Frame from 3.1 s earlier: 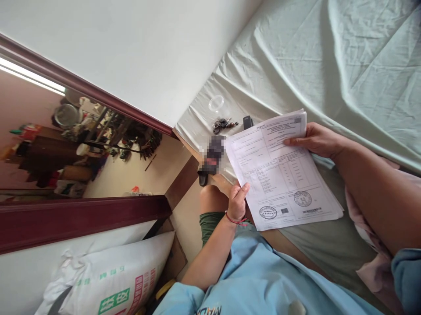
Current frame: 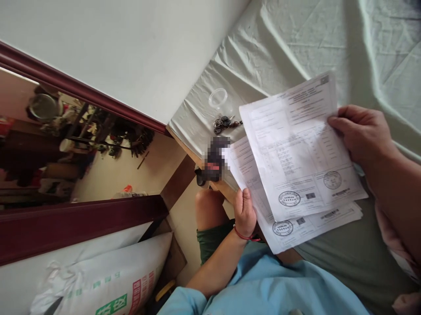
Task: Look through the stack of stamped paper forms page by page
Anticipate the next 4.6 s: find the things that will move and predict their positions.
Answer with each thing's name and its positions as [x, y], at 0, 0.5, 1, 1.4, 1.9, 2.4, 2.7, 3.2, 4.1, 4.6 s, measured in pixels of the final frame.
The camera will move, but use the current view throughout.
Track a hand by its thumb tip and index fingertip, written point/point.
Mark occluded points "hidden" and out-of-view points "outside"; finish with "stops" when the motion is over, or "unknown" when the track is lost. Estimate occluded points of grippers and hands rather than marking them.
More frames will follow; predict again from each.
stack of paper forms: [273, 199] [278, 204] [275, 202] [277, 203] [285, 188] [285, 190] [279, 189] [280, 207] [284, 203] [280, 214]
stamped paper form: [299, 149] [302, 158] [305, 168] [307, 177] [360, 142] [349, 145] [342, 147] [304, 153] [302, 163] [305, 147]

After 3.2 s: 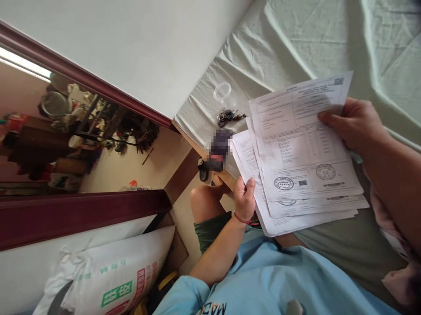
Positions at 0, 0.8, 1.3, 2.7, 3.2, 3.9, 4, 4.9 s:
stack of paper forms: [280, 192] [284, 189] [280, 199] [280, 200] [280, 200] [280, 200] [279, 200] [276, 203]
stamped paper form: [304, 143] [301, 152] [304, 136] [304, 152] [305, 156] [300, 154] [304, 144] [308, 146]
left hand: [252, 177]/[254, 174] [254, 177]/[255, 176] [246, 177]/[252, 179] [245, 178]/[251, 186] [244, 177]/[249, 181] [246, 177]/[252, 176] [246, 177]/[252, 177] unknown
right hand: [316, 118]/[316, 112] [305, 130]/[306, 122] [320, 116]/[323, 104] [308, 126]/[309, 123] [307, 127]/[308, 126] [308, 126]/[309, 121] [312, 122]/[314, 116] [313, 124]/[315, 116]

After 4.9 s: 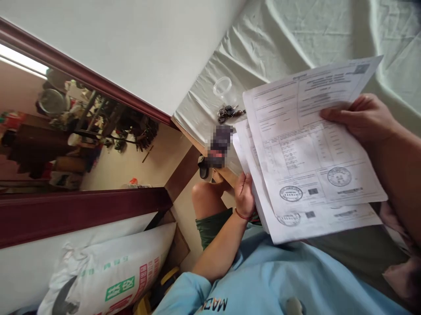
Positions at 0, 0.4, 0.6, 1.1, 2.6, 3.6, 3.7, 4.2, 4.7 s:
stack of paper forms: [278, 199] [277, 200] [277, 199] [280, 199] [278, 197] [278, 177] [278, 175] [268, 179] [270, 190]
stamped paper form: [311, 140] [309, 145] [306, 146] [304, 149] [303, 142] [342, 134] [341, 135] [328, 136] [313, 144]
right hand: [318, 116]/[319, 108] [315, 119]/[315, 113] [313, 120]/[314, 116] [309, 121]/[310, 118] [317, 110]/[317, 110] [331, 97]/[333, 91] [331, 96]/[333, 91] [336, 98]/[336, 100] [325, 111]/[321, 105]

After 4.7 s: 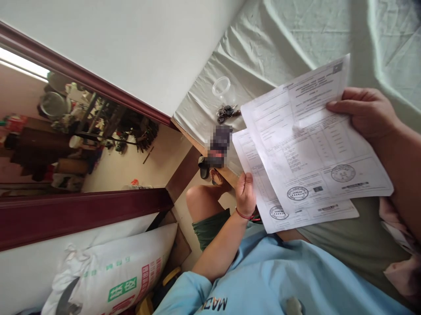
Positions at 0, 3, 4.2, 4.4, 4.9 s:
stack of paper forms: [270, 188] [296, 173] stops
stamped paper form: [312, 142] [299, 166] [293, 168] stops
left hand: [249, 172]/[257, 173] [250, 170]/[254, 181] [251, 170]/[254, 184] [252, 170]/[253, 184] [248, 173]/[252, 178]
right hand: [323, 109]/[320, 103] [306, 127]/[308, 124] [303, 123]/[318, 127] [303, 124]/[317, 128] [307, 116]/[306, 98]

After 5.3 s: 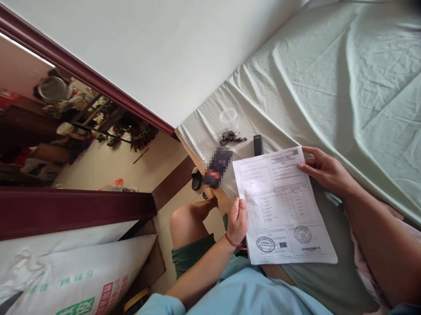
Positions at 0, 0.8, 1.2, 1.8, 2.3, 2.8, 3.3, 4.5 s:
stack of paper forms: [283, 208] [282, 211] [283, 214] [282, 213] [283, 214] [282, 210] [282, 193] [289, 210]
stamped paper form: [283, 207] [282, 210] [283, 213] [281, 211] [283, 212] [284, 212] [291, 223] [289, 210]
left hand: [242, 199]/[246, 203] [245, 199]/[245, 212] [248, 199]/[245, 215] [247, 200]/[245, 213] [246, 199]/[245, 211] [248, 200]/[250, 200] [249, 204]/[244, 196] [248, 203]/[246, 197]
right hand: [297, 164]/[293, 152] [297, 164]/[300, 162] [298, 162]/[297, 152] [298, 162]/[301, 160] [300, 161]/[302, 161] [318, 186]/[320, 188] [340, 228]/[330, 228] [302, 160]/[304, 159]

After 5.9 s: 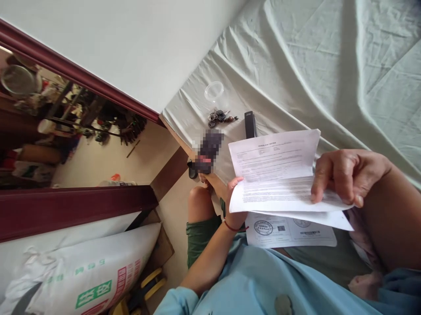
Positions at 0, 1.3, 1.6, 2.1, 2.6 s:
stack of paper forms: [278, 175] [278, 178] [279, 178] [286, 193] [288, 193]
stamped paper form: [289, 214] [310, 247] [297, 236] [285, 193] [287, 195]
left hand: [249, 190]/[241, 180] [248, 191]/[246, 196] [250, 193]/[246, 188] [246, 187]/[234, 169] [248, 188]/[251, 187]
right hand: [360, 204]/[345, 198] [296, 138]/[297, 139] [297, 135]/[298, 137] [309, 135]/[309, 134] [307, 130]/[303, 135]

